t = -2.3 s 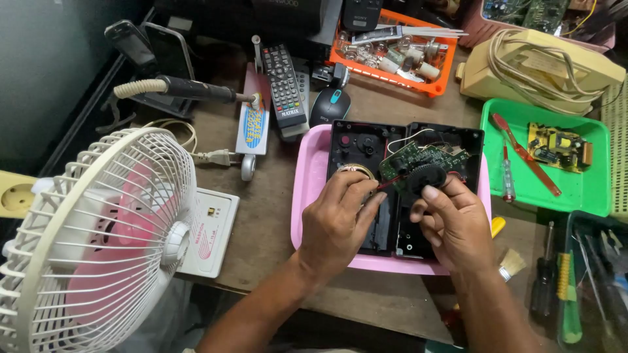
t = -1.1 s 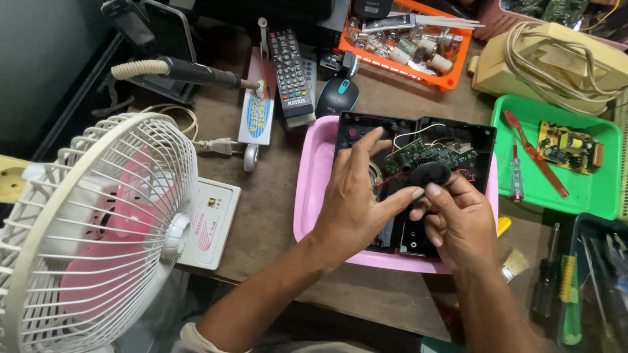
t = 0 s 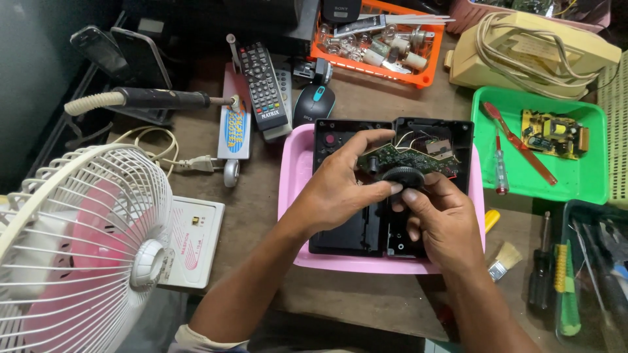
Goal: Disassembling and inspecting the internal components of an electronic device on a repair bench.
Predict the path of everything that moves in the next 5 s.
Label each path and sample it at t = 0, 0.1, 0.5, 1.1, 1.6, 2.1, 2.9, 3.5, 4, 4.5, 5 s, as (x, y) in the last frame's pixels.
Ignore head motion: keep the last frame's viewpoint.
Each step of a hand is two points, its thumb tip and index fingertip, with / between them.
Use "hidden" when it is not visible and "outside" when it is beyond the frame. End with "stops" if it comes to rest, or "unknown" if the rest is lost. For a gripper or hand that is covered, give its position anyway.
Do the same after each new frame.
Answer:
green circuit board with black dial: (406, 163) (407, 162) (407, 163) (384, 139) (384, 136) (369, 128) (387, 146) (386, 147) (388, 151) (383, 142) (378, 142)
red and clear tester screwdriver: (500, 167) (500, 167) (500, 167) (500, 167) (500, 167) (500, 167) (500, 167) (528, 171) (504, 155) (388, 189) (377, 177)
left hand: (396, 185)/(396, 134) (393, 188)/(399, 137) (395, 185)/(400, 137) (383, 162)/(373, 130) (383, 159)/(374, 127) (370, 150)/(362, 122) (383, 169)/(373, 136) (384, 171)/(374, 142) (387, 173)/(381, 142) (380, 165)/(372, 143) (377, 164)/(369, 145)
right hand: (408, 193)/(419, 184) (410, 192)/(411, 184) (411, 194)/(411, 182) (496, 279)/(494, 267) (484, 297)/(477, 276) (493, 283)/(493, 277) (503, 206)/(520, 203) (527, 184)/(537, 167) (544, 160)/(556, 160) (395, 225)/(401, 210) (385, 222)/(388, 196)

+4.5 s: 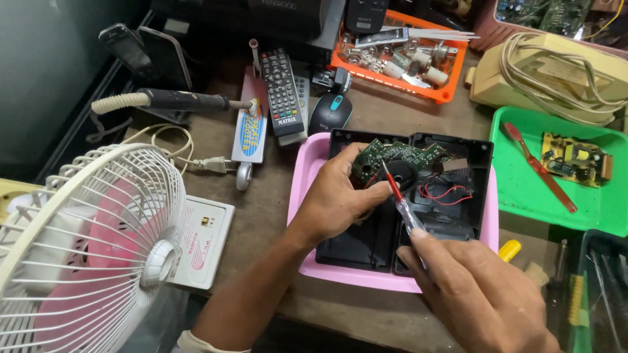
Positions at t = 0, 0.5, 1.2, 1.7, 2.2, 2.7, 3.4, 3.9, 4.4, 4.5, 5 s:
red and clear tester screwdriver: (405, 212) (391, 197) (392, 195) (393, 195) (396, 194) (399, 195) (397, 192) (393, 194) (396, 195) (396, 194) (496, 194)
right hand: (410, 249)/(418, 235) (399, 244)/(405, 219) (398, 241)/(401, 216) (400, 239)/(402, 214) (400, 240)/(406, 217) (401, 239)/(405, 214) (399, 236)/(404, 212) (398, 238)/(401, 214) (400, 240)/(403, 215) (400, 241)/(404, 216) (503, 229)/(517, 205)

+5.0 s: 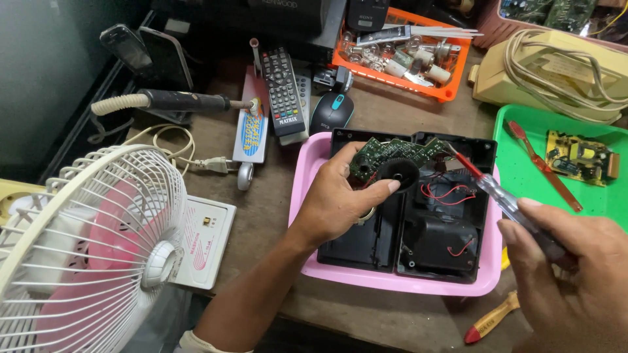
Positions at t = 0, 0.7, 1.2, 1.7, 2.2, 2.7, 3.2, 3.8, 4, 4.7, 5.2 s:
red and clear tester screwdriver: (498, 195) (461, 199) (455, 198) (455, 197) (443, 195) (440, 192) (417, 214) (399, 216) (397, 216) stops
right hand: (506, 230)/(521, 205) (469, 226)/(481, 207) (463, 228)/(474, 207) (465, 226)/(473, 205) (453, 231)/(464, 206) (451, 229)/(458, 204) (426, 251)/(434, 229) (406, 255)/(411, 230) (405, 254)/(408, 231) (404, 255)/(406, 229) (401, 257)/(402, 230)

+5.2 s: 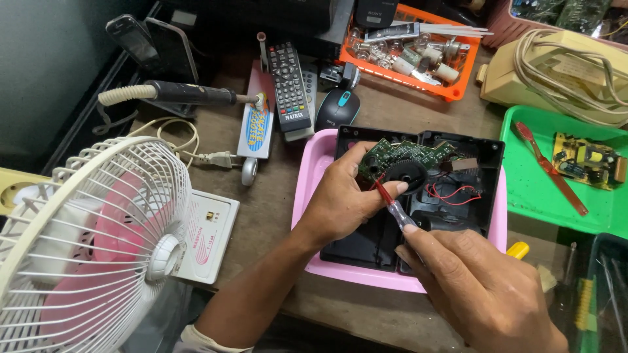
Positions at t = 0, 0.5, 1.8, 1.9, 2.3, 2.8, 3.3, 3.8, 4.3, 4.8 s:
green circuit board with black dial: (405, 160) (404, 159) (421, 170) (420, 172) (420, 184) (426, 193) (417, 185) (410, 170) (405, 167) (403, 168)
red and clear tester screwdriver: (400, 215) (474, 217) hidden hidden hidden hidden hidden hidden hidden hidden
left hand: (403, 186)/(395, 155) (402, 183)/(393, 153) (412, 200)/(412, 160) (410, 199)/(413, 158) (413, 208)/(418, 168) (418, 218)/(426, 175) (419, 216)/(411, 181) (395, 171)/(417, 162) (380, 153)/(413, 153) (390, 169)/(415, 158)
right hand: (408, 254)/(410, 227) (489, 250)/(493, 225) (424, 197)/(424, 175) (422, 199)/(425, 180) (432, 198)/(423, 175) (444, 198)/(429, 174) (437, 200)/(422, 182) (428, 194)/(424, 178) (431, 179)/(423, 169) (427, 179)/(422, 168)

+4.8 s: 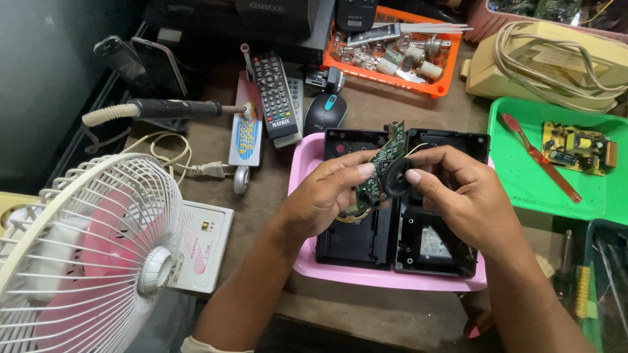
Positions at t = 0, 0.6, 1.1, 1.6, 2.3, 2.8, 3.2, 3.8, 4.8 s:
green circuit board with black dial: (387, 167) (386, 160) (394, 160) (394, 159) (381, 156) (380, 156) stops
red and clear tester screwdriver: hidden hidden hidden hidden hidden (483, 210) (542, 217) (521, 244) hidden
left hand: (372, 168)/(398, 156) (369, 166)/(390, 143) (383, 183)/(394, 145) (380, 179)/(393, 144) (366, 165)/(388, 165) (380, 172)/(391, 165) (380, 173)/(387, 163) (377, 175)/(379, 167) (373, 172)/(381, 162)
right hand: (411, 175)/(406, 165) (389, 199)/(404, 147) (393, 192)/(413, 151) (391, 192)/(414, 153) (435, 186)/(434, 143) (508, 159)/(521, 119) (566, 163)/(566, 140) (527, 202)/(530, 212) (560, 278)/(571, 265)

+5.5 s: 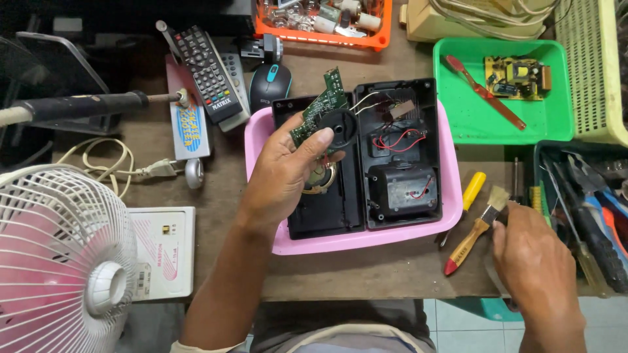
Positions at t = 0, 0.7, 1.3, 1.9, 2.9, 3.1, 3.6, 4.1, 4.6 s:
green circuit board with black dial: (325, 113) (322, 113) (321, 114) (325, 112) (339, 123) (343, 124) (346, 126) stops
black-handled screwdriver: (516, 191) (516, 191) (516, 191) (531, 243) (386, 194) stops
left hand: (328, 133)/(336, 111) (324, 131)/(335, 109) (325, 131)/(334, 109) (327, 132)/(333, 112) (343, 146)/(342, 119) (346, 147)/(345, 120) (349, 151)/(347, 121) stops
right hand: (497, 229)/(510, 206) (495, 249)/(513, 224) (490, 256)/(507, 225) (538, 261)/(547, 229) (412, 213)/(395, 181) (409, 210)/(391, 179) (412, 203)/(386, 181) (402, 212)/(389, 179) (404, 212)/(391, 179)

